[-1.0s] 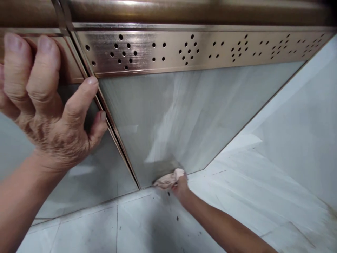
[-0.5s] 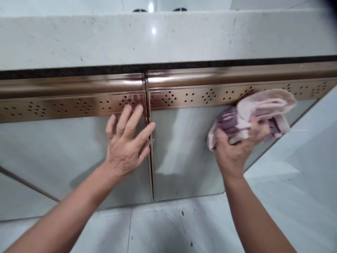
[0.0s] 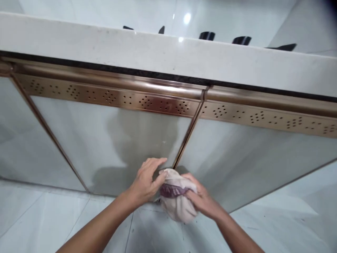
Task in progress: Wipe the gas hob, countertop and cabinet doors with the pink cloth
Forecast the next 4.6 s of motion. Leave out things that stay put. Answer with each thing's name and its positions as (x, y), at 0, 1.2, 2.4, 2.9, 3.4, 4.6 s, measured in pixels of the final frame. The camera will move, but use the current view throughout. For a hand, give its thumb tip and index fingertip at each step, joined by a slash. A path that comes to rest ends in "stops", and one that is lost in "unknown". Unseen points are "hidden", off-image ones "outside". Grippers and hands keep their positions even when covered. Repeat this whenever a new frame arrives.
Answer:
pink cloth with purple stripe: (177, 195) (135, 184) (251, 119) (189, 113) (138, 108) outside
left hand: (164, 174)/(167, 162) (134, 148)/(140, 151) (126, 148)/(125, 144) (131, 150)/(130, 147) (132, 151)/(131, 148) (143, 149)/(141, 148)
right hand: (180, 184)/(177, 176) (175, 193)/(176, 186) (186, 121)/(189, 112) unknown

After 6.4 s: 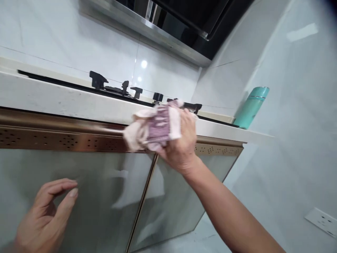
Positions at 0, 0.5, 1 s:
left hand: (72, 191)/(71, 187) (93, 195)/(95, 189) (27, 202)/(30, 185)

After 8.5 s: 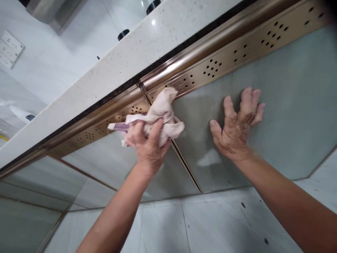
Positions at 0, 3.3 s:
pink cloth with purple stripe: (154, 122) (161, 191)
left hand: (166, 137)/(159, 122) (154, 180)/(162, 180)
right hand: (212, 123)/(223, 98) (213, 127)/(230, 101)

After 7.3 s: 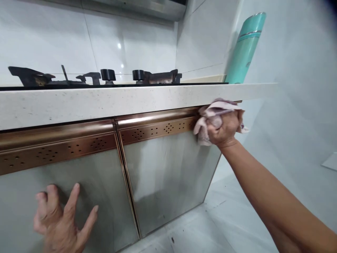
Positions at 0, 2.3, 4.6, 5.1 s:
pink cloth with purple stripe: (218, 118) (143, 222) (212, 154) (126, 195)
left hand: (94, 203)/(77, 189) (120, 212)/(110, 189) unknown
right hand: (206, 122)/(210, 109) (142, 217)/(152, 211) (205, 154)/(215, 150) (109, 215)/(107, 198)

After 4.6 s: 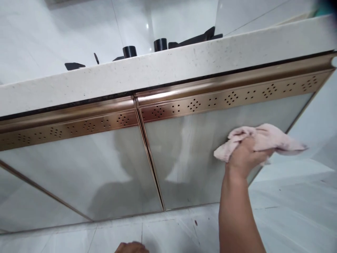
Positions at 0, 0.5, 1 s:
pink cloth with purple stripe: (257, 141) (147, 168) (119, 205)
right hand: (246, 140)/(263, 136) (133, 180)/(132, 167) (122, 210)/(110, 181)

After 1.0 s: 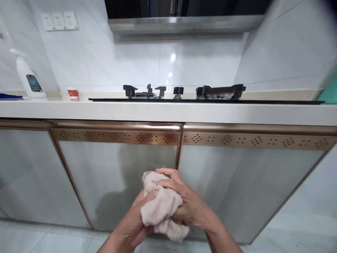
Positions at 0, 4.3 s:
pink cloth with purple stripe: (162, 206) (241, 103)
left hand: (158, 190)/(156, 173) (125, 106)/(126, 104)
right hand: (164, 211)/(157, 183) (218, 107)/(234, 103)

